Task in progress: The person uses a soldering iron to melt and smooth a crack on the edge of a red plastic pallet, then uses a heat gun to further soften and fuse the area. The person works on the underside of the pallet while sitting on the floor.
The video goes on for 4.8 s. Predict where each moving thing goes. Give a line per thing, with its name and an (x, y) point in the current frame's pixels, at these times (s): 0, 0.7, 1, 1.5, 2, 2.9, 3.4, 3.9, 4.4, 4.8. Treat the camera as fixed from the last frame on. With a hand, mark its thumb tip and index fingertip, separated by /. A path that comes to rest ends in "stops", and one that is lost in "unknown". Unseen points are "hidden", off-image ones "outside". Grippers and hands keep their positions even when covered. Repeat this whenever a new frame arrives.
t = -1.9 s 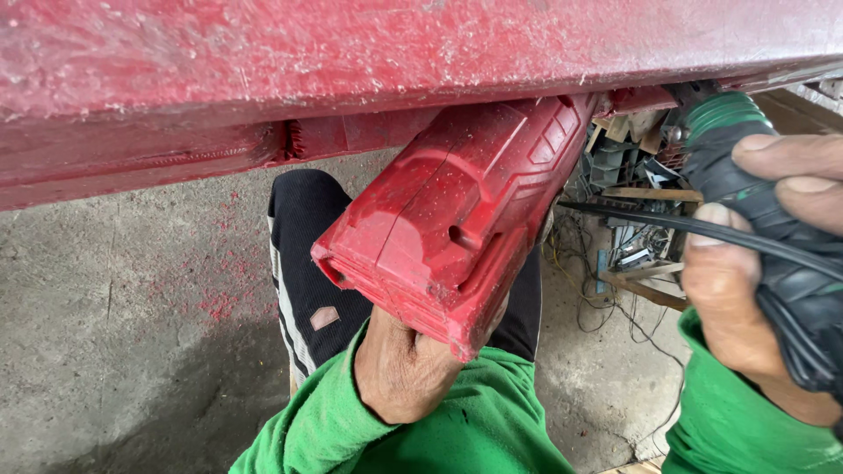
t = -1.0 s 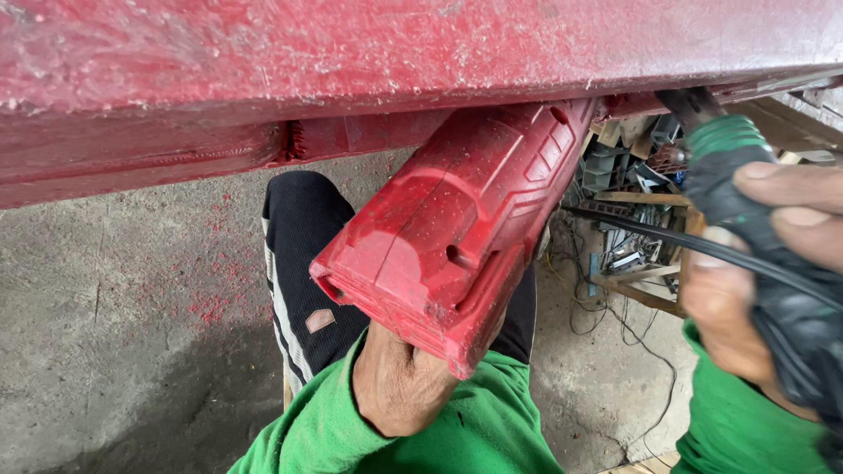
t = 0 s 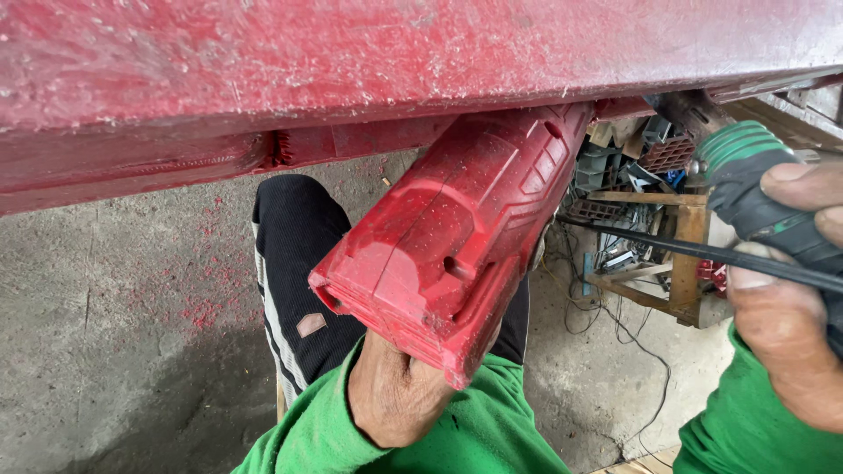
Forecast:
red heat gun: (454, 234) (450, 244) (452, 238) (425, 232) (436, 230) (433, 229) (437, 223) (436, 230) (428, 224) (426, 229)
green and black soldering iron: (761, 192) (704, 251) (697, 264) (635, 256) (620, 265) (631, 275) (655, 261) (643, 261) (693, 195) (716, 165)
left hand: (474, 330)/(481, 279) (447, 312)/(479, 260) (411, 292)/(469, 256) (470, 322)/(471, 306) (482, 316)/(480, 301) (476, 315)/(474, 321) (478, 319)/(475, 297) (474, 318)/(475, 301) (461, 313)/(471, 285) (426, 296)/(453, 261)
right hand: (742, 255)/(775, 223) (683, 317)/(742, 273) (694, 315)/(713, 264) (584, 315)/(632, 299) (569, 320)/(610, 309) (574, 324)/(623, 319) (612, 328)/(668, 303) (586, 322)/(637, 299) (692, 256)/(700, 240) (726, 218)/(708, 215)

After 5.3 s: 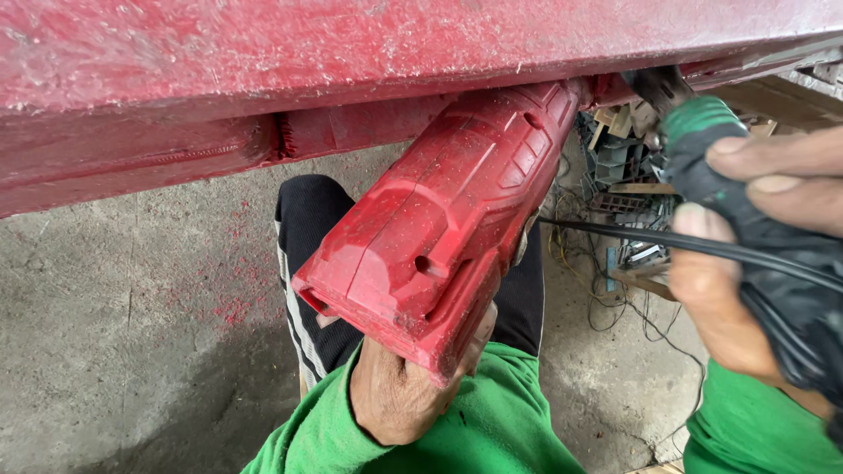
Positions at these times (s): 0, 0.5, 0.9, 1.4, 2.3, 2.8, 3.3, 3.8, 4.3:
green and black soldering iron: (717, 171) (767, 190) (668, 182) (776, 148) (676, 234) (669, 251) (712, 250) (671, 231) (670, 228)
left hand: (417, 290)/(467, 271) (420, 288)/(475, 272) (453, 306)/(475, 266) (453, 310)/(467, 268) (468, 308)/(478, 271) (429, 292)/(472, 277) (476, 318)/(479, 282) (460, 305)/(483, 279) (464, 311)/(482, 285)
right hand: (715, 236)/(709, 219) (755, 244)/(735, 236) (692, 207)/(659, 223) (751, 202)/(747, 221) (691, 297)/(713, 268) (657, 303)/(683, 280) (709, 311)/(735, 271) (647, 295)/(679, 263) (662, 295)/(691, 263)

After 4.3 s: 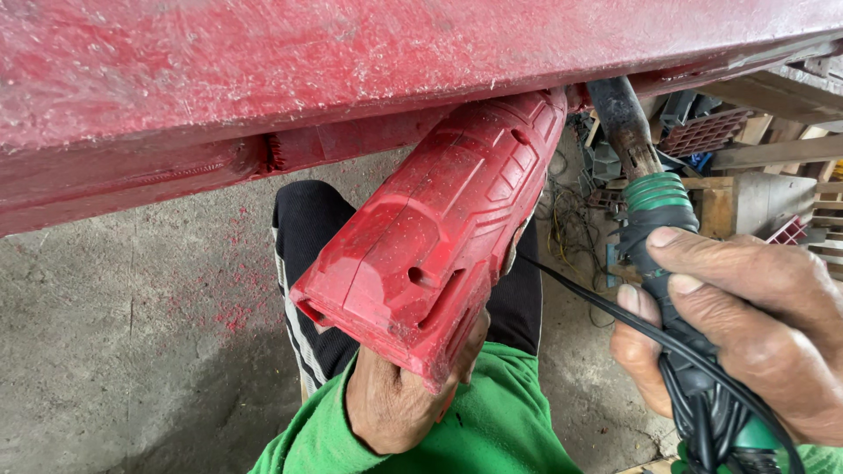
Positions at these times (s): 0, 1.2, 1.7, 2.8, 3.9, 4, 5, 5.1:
red heat gun: (435, 234) (416, 233) stops
green and black soldering iron: (663, 234) (718, 199) (708, 156) (718, 229) (610, 241) (618, 243) (619, 230) (619, 232)
left hand: (454, 319)/(473, 291) (429, 299)/(456, 272) (399, 295)/(442, 266) (409, 293)/(454, 265) (454, 326)/(463, 306) (443, 320)/(461, 301) (405, 299)/(442, 279) (421, 306)/(451, 281)
right hand: (655, 303)/(683, 272) (730, 260)/(747, 238) (698, 214)/(721, 174) (735, 296)/(758, 275) (555, 305)/(604, 278) (576, 308)/(619, 287) (575, 304)/(617, 278) (579, 311)/(620, 281)

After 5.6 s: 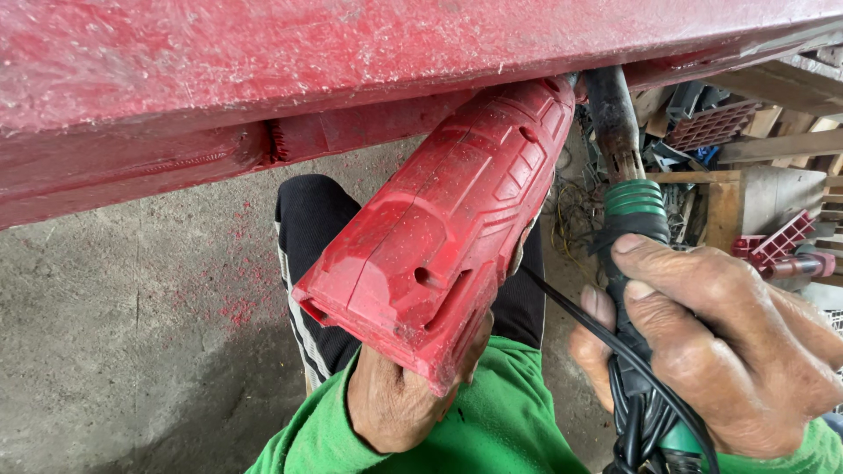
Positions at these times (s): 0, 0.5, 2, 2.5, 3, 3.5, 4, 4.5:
red heat gun: (440, 230) (431, 239) (438, 240) (438, 231) (433, 228) (448, 230) (450, 231) (455, 240)
green and black soldering iron: (636, 241) (726, 281) (669, 192) (647, 192) (678, 190) (670, 188) (726, 188) (710, 178)
left hand: (413, 293)/(466, 278) (445, 319)/(460, 284) (462, 327)/(483, 281) (455, 322)/(475, 275) (412, 291)/(457, 262) (437, 303)/(469, 243) (446, 303)/(478, 252) (477, 336)/(483, 287)
right hand: (613, 314)/(654, 301) (747, 325)/(719, 287) (666, 277)/(656, 235) (639, 282)/(615, 253) (644, 283)/(636, 258) (650, 295)/(636, 252) (695, 263)/(734, 221) (692, 233)/(722, 180)

